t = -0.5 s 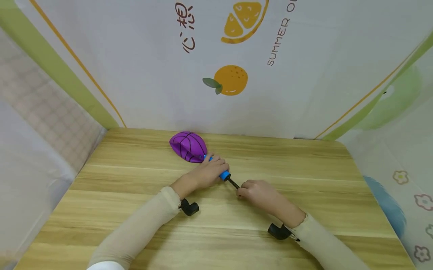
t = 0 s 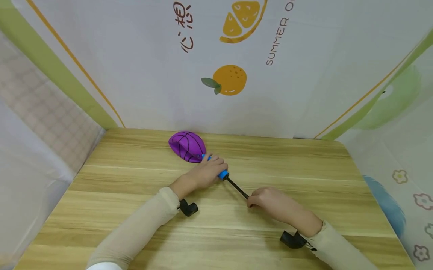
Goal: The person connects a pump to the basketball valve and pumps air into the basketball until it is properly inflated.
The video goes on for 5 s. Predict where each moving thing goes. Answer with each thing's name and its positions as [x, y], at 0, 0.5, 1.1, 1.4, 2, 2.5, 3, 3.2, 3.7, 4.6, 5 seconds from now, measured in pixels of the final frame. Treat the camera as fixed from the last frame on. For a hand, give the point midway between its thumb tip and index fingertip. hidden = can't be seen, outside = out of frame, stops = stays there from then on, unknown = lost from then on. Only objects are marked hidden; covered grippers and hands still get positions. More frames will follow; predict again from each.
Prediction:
right hand: [246, 209] [234, 197] [227, 189] [235, 195] [248, 204] [243, 198] [231, 187] [229, 185] [239, 194] [240, 192] [230, 185]

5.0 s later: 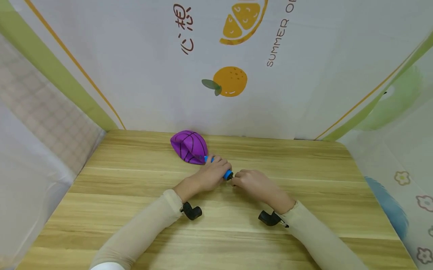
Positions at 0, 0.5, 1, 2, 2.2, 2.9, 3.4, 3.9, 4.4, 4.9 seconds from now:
left hand: [225, 175] [223, 175] [223, 174] [223, 174] [222, 175] [220, 172] stops
right hand: [231, 187] [235, 190] [251, 202] [229, 186] [228, 187] [248, 203] [235, 190] [226, 183] [244, 199] [240, 195]

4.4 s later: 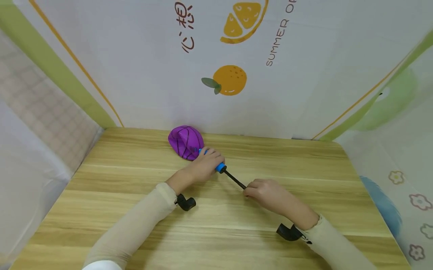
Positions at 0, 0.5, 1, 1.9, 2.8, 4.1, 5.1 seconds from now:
right hand: [242, 197] [238, 193] [225, 185] [246, 201] [228, 186] [229, 188] [247, 203]

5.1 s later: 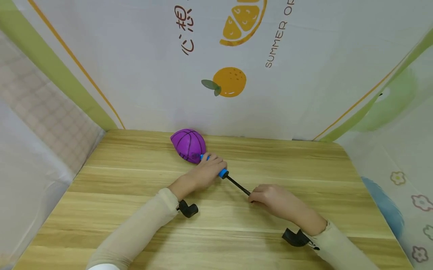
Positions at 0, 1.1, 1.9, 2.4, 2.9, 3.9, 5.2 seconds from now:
right hand: [247, 204] [229, 190] [239, 197] [226, 187] [233, 194] [231, 188] [242, 197]

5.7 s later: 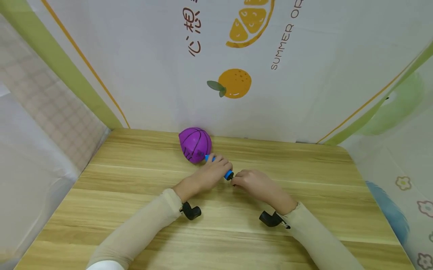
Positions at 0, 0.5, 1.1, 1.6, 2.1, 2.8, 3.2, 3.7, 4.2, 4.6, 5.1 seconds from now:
right hand: [230, 187] [238, 194] [244, 199] [231, 189] [237, 195] [239, 194] [229, 186] [231, 189] [248, 200] [240, 195] [228, 185]

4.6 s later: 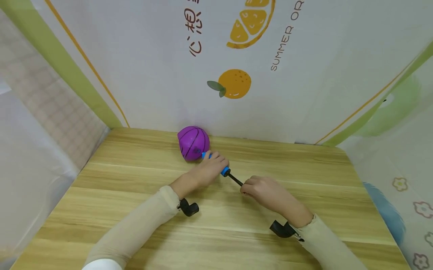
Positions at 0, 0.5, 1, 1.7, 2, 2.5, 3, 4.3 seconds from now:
right hand: [239, 195] [227, 184] [239, 195] [243, 196] [231, 188] [232, 186] [251, 199] [238, 193]

